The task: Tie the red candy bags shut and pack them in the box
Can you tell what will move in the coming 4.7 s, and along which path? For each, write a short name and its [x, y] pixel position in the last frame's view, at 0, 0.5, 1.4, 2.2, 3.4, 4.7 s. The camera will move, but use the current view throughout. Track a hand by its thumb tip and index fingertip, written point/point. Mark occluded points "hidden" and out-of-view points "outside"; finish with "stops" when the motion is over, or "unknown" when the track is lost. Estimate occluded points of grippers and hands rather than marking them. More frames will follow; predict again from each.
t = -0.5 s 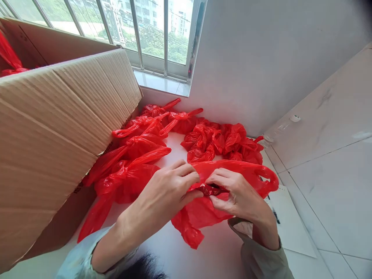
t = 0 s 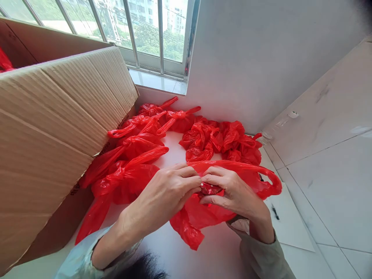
red plastic candy bag: [218, 198] [208, 195] [206, 206] [212, 203] [211, 202] [203, 206]
shiny red candy packet: [210, 188] [190, 167] [201, 193] [205, 194] [205, 192] hidden
left hand: [198, 185]/[197, 199] [180, 173]/[175, 184] [192, 191]/[186, 210] [203, 191]/[197, 201] [198, 187]/[194, 195] [168, 201]/[190, 193]
right hand: [200, 200]/[200, 193] [217, 180]/[216, 182] [212, 193]/[203, 194] [211, 192]/[203, 196] [202, 198]/[199, 183] [205, 186]/[201, 193]

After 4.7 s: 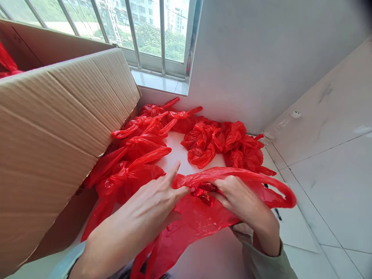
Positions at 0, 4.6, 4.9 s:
red plastic candy bag: [206, 205] [207, 188] [206, 189]
left hand: [172, 201]/[194, 193] [200, 173]/[187, 186] [200, 182]/[185, 186]
right hand: [208, 186]/[204, 193] [210, 172]/[206, 167] [208, 182]/[203, 169]

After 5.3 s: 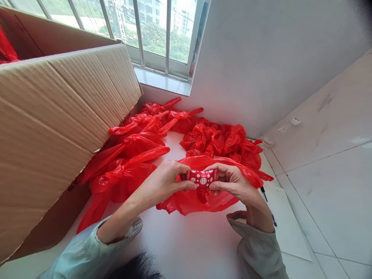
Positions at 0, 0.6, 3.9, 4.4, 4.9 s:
red candy packet with white dots: [202, 179] [200, 184] [192, 187] stops
left hand: [197, 185]/[182, 189] [196, 193]/[176, 193] [169, 210]/[194, 219] [169, 201]/[187, 192] unknown
right hand: [208, 187]/[205, 177] [210, 178]/[210, 187] unknown

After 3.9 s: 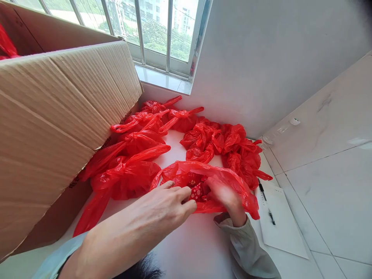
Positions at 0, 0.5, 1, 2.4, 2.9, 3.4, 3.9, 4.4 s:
red plastic candy bag: [205, 186] [201, 189] [201, 189] [213, 189] [208, 176] [200, 171] [190, 179] [187, 183]
left hand: [170, 207]/[195, 216] [170, 198]/[188, 190] unknown

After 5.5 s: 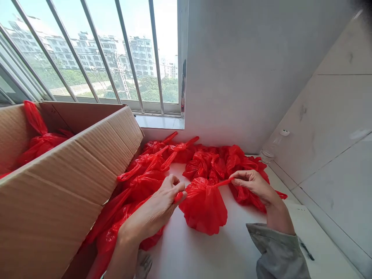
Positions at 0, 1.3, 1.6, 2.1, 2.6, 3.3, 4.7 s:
red plastic candy bag: [203, 206] [172, 163] [179, 164] stops
red plastic candy bag: [198, 185] [198, 185] [198, 185] [203, 202] [202, 207] [199, 217] [198, 211]
left hand: [185, 190]/[178, 204] [172, 256]/[179, 234] [172, 241]/[177, 211] [185, 234]/[191, 211] unknown
right hand: [229, 180]/[228, 182] [179, 153]/[168, 148] [204, 176]/[199, 173] [217, 197]/[215, 200] [221, 230]/[211, 217] [231, 196]/[232, 202] [235, 201]/[229, 174]

